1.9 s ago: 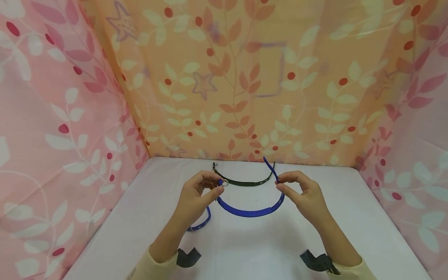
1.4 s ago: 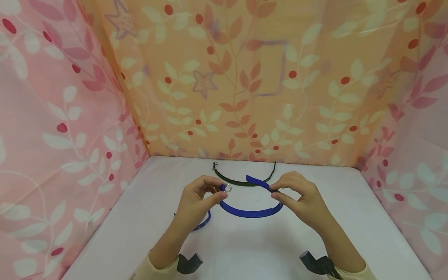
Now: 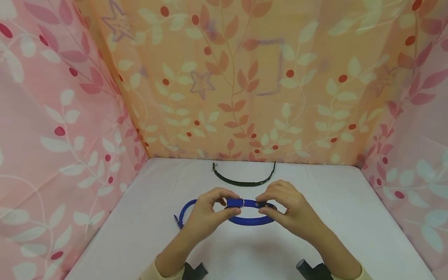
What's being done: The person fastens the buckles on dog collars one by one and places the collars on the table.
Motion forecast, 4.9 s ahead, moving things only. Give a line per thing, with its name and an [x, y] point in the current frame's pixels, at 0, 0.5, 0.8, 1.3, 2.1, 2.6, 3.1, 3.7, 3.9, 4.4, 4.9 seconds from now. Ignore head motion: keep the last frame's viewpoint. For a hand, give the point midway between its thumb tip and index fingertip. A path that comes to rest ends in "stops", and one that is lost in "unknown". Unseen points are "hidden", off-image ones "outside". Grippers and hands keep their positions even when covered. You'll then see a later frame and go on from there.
blue dog collar: [250, 213] [249, 214] [249, 214] [249, 214] [248, 211] [249, 218] [249, 219] [245, 216] [244, 219] [247, 226] [247, 224]
left hand: [239, 206] [242, 209] [243, 208] [244, 209] [232, 197] [243, 204] [249, 211] [244, 204] [242, 203] [246, 209] [246, 208]
right hand: [257, 209] [254, 211] [252, 210] [248, 213] [254, 208] [249, 214] [252, 204] [255, 201] [256, 201] [257, 205] [261, 203]

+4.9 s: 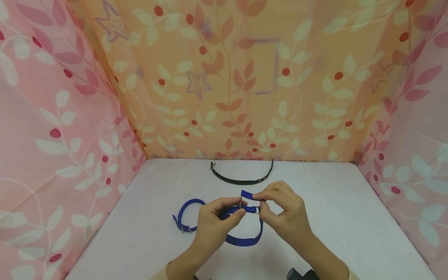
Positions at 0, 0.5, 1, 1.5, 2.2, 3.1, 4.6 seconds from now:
blue dog collar: [244, 222] [243, 223] [241, 217] [247, 213] [246, 211] [246, 209] [242, 208]
left hand: [243, 207] [243, 207] [239, 205] [230, 198] [222, 193] [241, 205] [245, 209]
right hand: [258, 201] [255, 208] [246, 208] [252, 206] stops

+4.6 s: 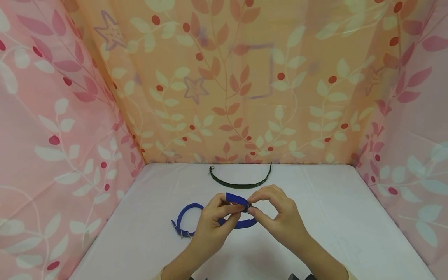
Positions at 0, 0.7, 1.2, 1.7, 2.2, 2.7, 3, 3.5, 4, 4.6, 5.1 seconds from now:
blue dog collar: [239, 212] [239, 214] [239, 220] [240, 220] [238, 221] [236, 223] [237, 224] [238, 222] [235, 212] [240, 206] [242, 206]
left hand: [242, 212] [240, 208] [241, 209] [241, 212] [239, 210] [240, 212] [241, 213] [242, 214] [231, 204] [227, 200] [222, 199]
right hand: [248, 208] [249, 206] [246, 211] [253, 205] [252, 207] [254, 212] [255, 213] [250, 214] [249, 212] [256, 205] [258, 204]

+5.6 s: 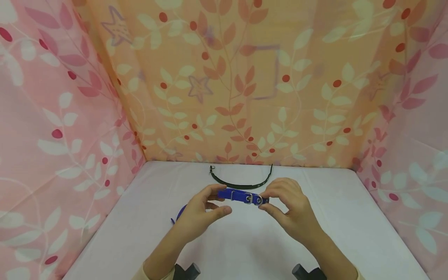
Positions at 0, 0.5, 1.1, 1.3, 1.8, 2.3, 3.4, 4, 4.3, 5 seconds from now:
blue dog collar: [244, 197] [244, 200] [246, 195] [246, 192] [247, 191] [240, 195] [242, 211] [242, 215] stops
left hand: [228, 199] [230, 198] [225, 194] [225, 194] [228, 194] [224, 197] [228, 212] [228, 218] [228, 220] [226, 217]
right hand: [259, 204] [258, 205] [261, 197] [263, 194] [263, 190] [254, 197] [252, 212] [254, 217] stops

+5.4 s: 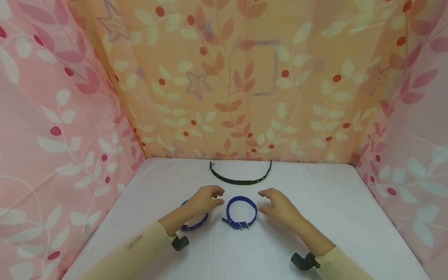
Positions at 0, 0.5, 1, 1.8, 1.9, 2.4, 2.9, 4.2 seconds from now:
dark green dog collar: [241, 182] [241, 182] [241, 183] [241, 182] [241, 182] [242, 181] [244, 189] [251, 238]
left hand: [223, 198] [214, 170] [209, 162] [211, 171] [212, 171] [213, 165] [213, 163] [230, 202]
right hand: [258, 202] [265, 169] [269, 158] [269, 172] [269, 172] [273, 164] [275, 162] [267, 205]

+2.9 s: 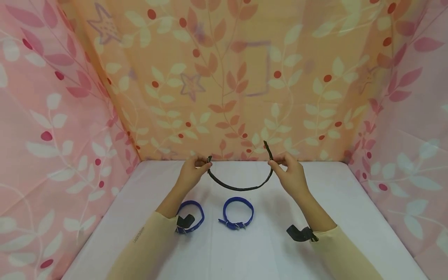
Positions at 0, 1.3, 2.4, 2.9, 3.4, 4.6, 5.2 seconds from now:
dark green dog collar: [239, 189] [247, 238] [248, 234] [249, 232] [248, 231] [250, 234] [245, 232]
left hand: [209, 164] [226, 203] [231, 202] [237, 208] [243, 215] [243, 211] [244, 210]
right hand: [270, 162] [263, 204] [257, 211] [255, 214] [249, 216] [248, 217] [250, 208]

